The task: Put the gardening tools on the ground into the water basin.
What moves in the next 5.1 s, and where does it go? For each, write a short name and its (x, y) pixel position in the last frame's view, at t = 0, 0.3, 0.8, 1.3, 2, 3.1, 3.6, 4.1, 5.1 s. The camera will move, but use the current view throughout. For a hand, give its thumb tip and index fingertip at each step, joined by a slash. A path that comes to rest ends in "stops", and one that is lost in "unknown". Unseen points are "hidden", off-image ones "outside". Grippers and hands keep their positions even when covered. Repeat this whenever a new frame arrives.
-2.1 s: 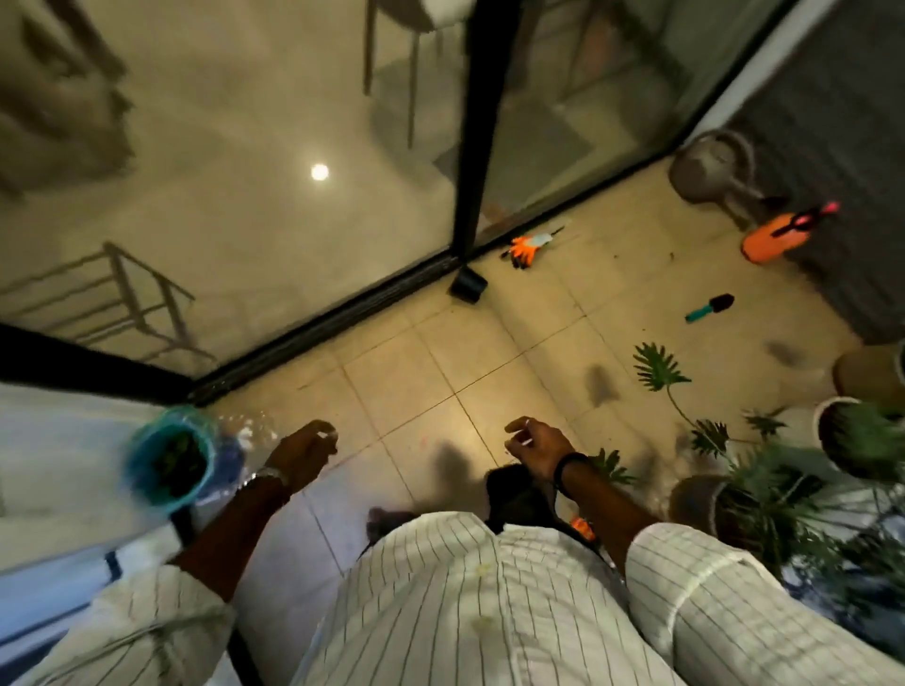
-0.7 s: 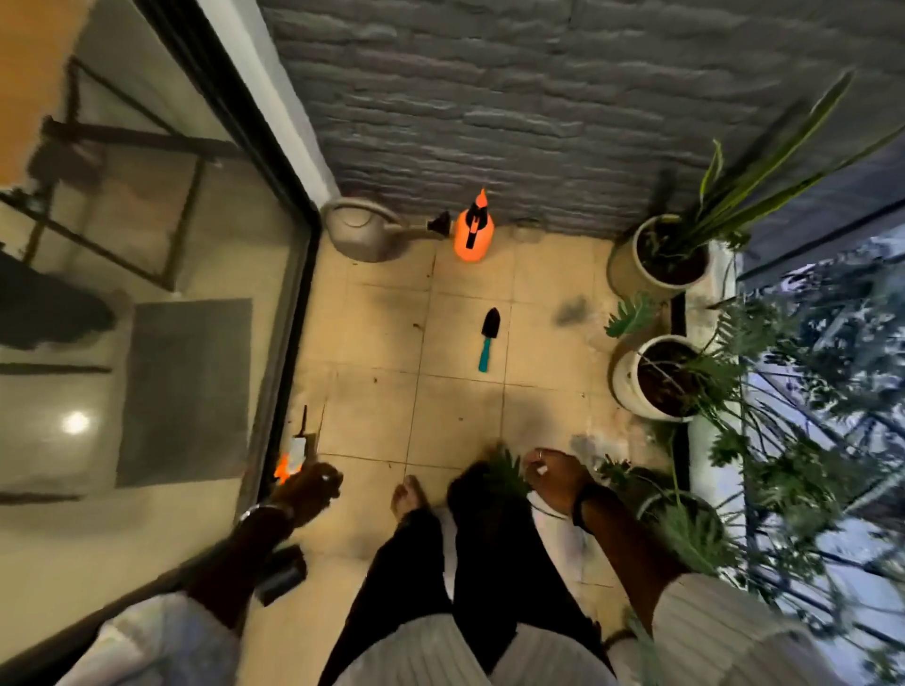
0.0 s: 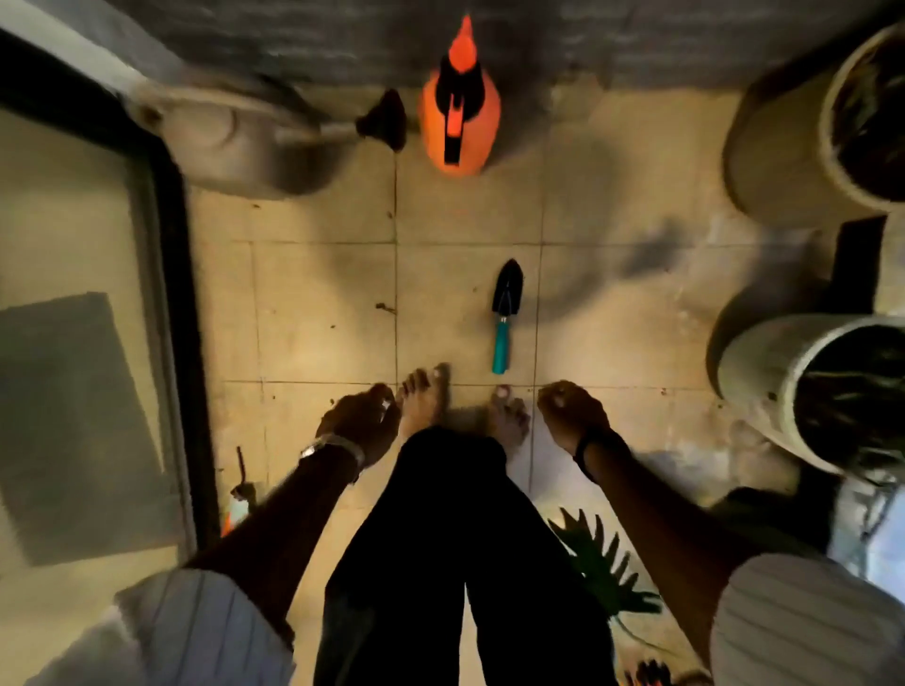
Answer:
black trowel with teal handle: (505, 313) (505, 313) (506, 338) (667, 484) outside outside outside outside outside
left hand: (402, 402)/(397, 402) (428, 376)/(425, 376) (428, 385)/(424, 389) (557, 547)/(525, 528) outside outside unknown
right hand: (539, 395)/(541, 395) (496, 341)/(513, 337) (490, 360)/(506, 363) (673, 548)/(645, 589) outside outside outside outside outside

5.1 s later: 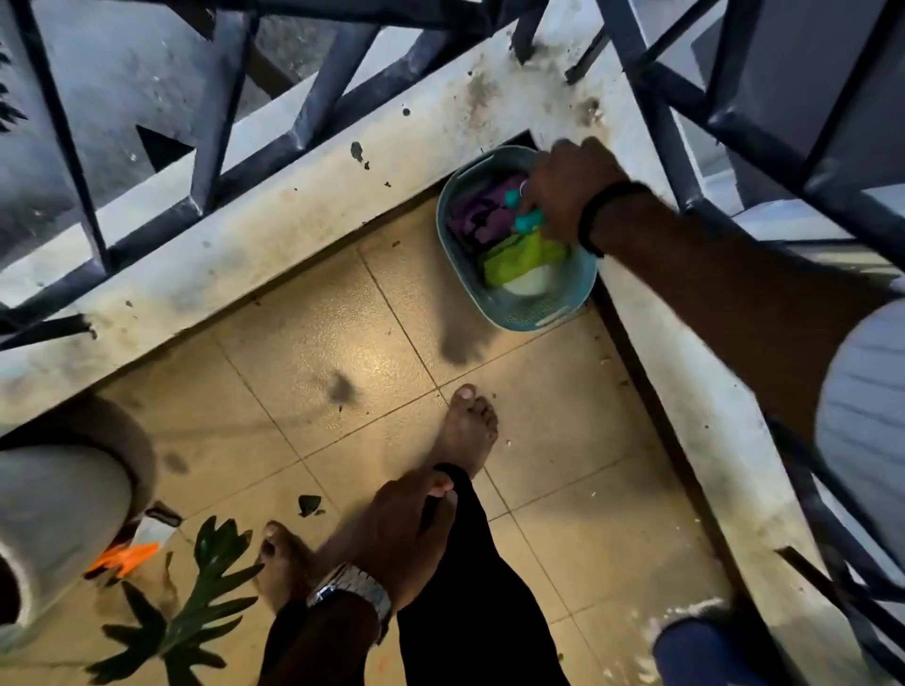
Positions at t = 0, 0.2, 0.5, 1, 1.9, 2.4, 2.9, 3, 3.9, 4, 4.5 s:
black trowel with teal handle: (509, 229) (502, 214) (494, 230) (512, 237) (465, 258) (465, 258) hidden hidden hidden hidden hidden
left hand: (451, 493)/(453, 479) (465, 498)/(468, 484) (458, 494)/(453, 475) (451, 332)/(440, 297) (457, 529)/(453, 503) outside outside outside outside outside outside
right hand: (538, 222)/(529, 200) (530, 211)/(515, 173) (518, 237)/(512, 200) (522, 237)/(529, 210) (538, 498)/(526, 472) outside outside outside outside outside outside

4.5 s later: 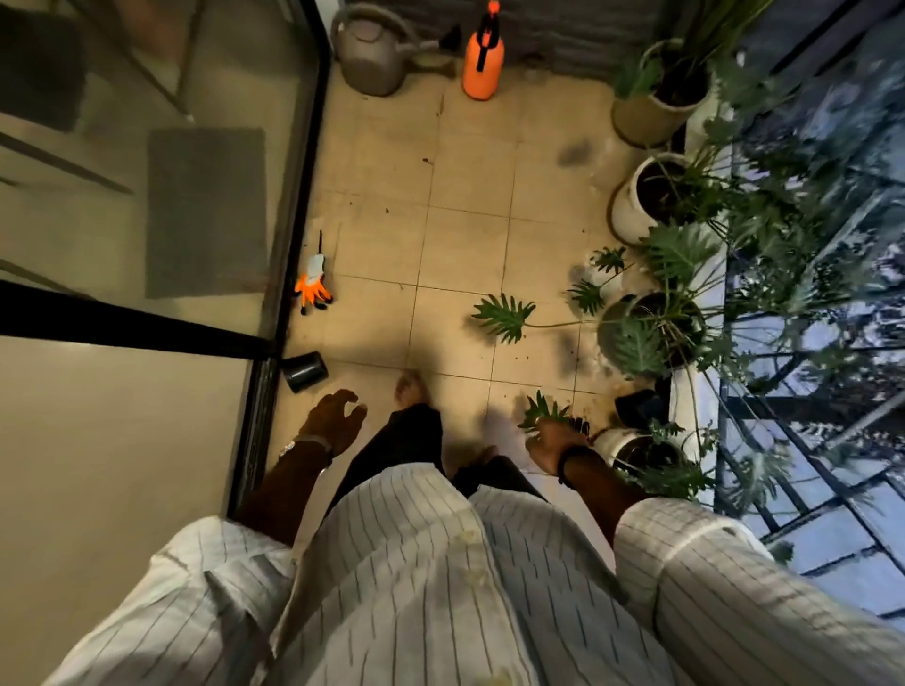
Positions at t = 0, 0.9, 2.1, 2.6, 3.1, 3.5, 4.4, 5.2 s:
thin metal weeder with teal handle: (320, 246) (320, 246) (347, 257) (350, 181) (403, 122) (447, 282) outside outside
left hand: (361, 407)/(353, 403) (310, 287)/(304, 298) (320, 264)/(310, 258) unknown
right hand: (523, 436)/(526, 420) (388, 267)/(386, 269) (358, 251)/(360, 253) (364, 173)/(361, 181) (396, 138)/(389, 152) (437, 289)/(418, 289) outside outside

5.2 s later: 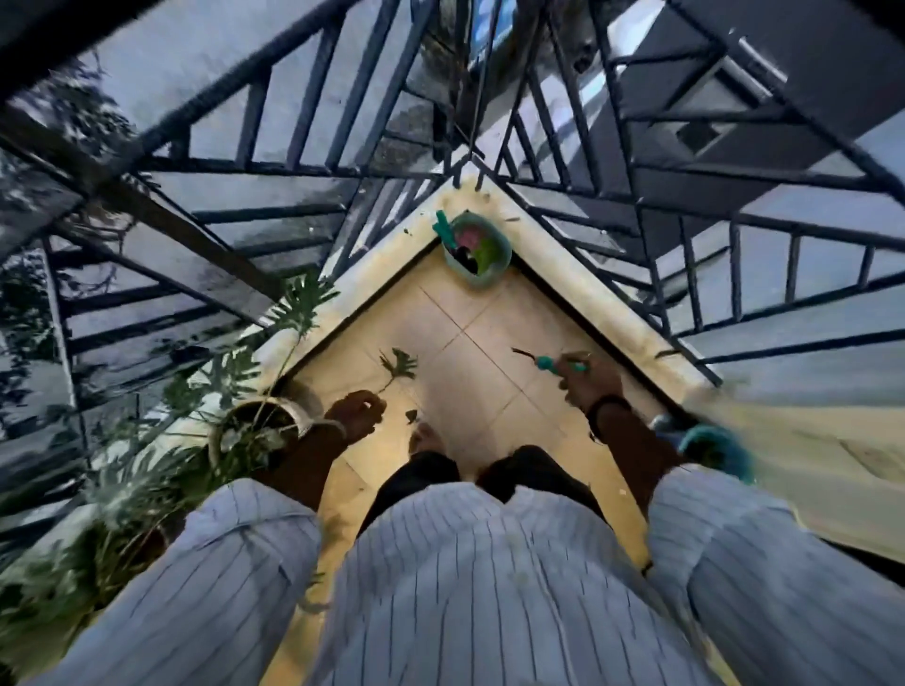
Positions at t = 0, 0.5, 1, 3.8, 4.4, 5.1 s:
thin metal weeder with teal handle: (549, 364) (514, 250) (496, 229) hidden hidden hidden
right hand: (555, 357)/(556, 361) (519, 240)/(524, 253) (493, 229)/(498, 224) outside outside outside

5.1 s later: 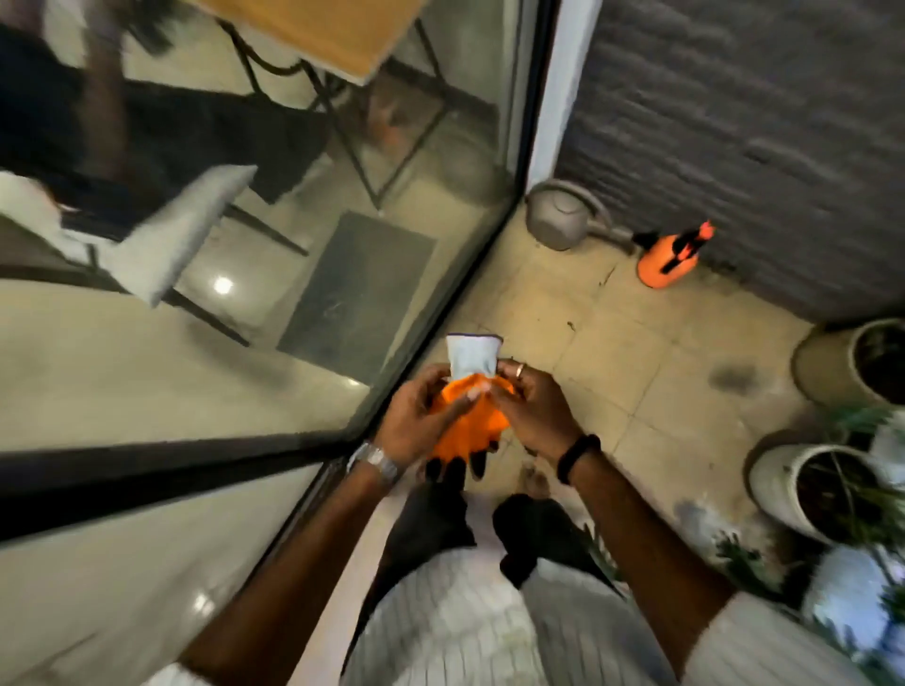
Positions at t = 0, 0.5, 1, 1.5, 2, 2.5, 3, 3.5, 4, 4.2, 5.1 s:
orange glove with black fingertips and grey cuff: (471, 406) (455, 485) (494, 511) (555, 487) (567, 480) (557, 474) (553, 482) (556, 481) (538, 456) (528, 449) (461, 537)
left hand: (477, 394)/(466, 377) (423, 454)/(417, 432) (443, 457)/(470, 458) (534, 444)/(538, 438) (545, 448)/(549, 435) (536, 434)/(535, 418) (520, 436)/(533, 434) (534, 469)/(535, 446) (517, 435)/(537, 435) (490, 417)/(521, 427) (454, 551)/(446, 521)
right hand: (484, 384)/(484, 375) (460, 434)/(445, 412) (517, 438)/(491, 457) (564, 453)/(569, 403) (587, 452)/(582, 437) (597, 432)/(575, 412) (576, 450)/(569, 427) (599, 443)/(561, 432) (559, 434)/(550, 414) (553, 432)/(544, 414) (464, 540)/(469, 545)

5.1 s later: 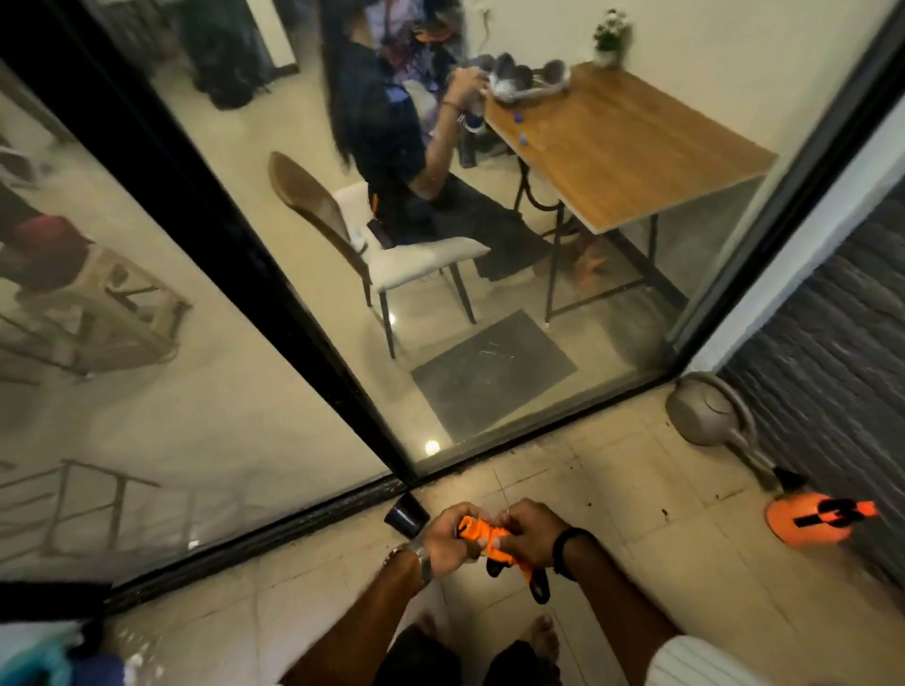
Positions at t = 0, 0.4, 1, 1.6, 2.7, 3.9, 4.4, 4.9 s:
orange glove with black fingertips and grey cuff: (493, 543) (410, 583) outside outside outside outside outside outside
left hand: (477, 557)/(485, 531) (393, 603)/(396, 605) outside outside outside outside outside outside
right hand: (493, 549)/(494, 556) (385, 603)/(402, 599) outside outside outside outside unknown

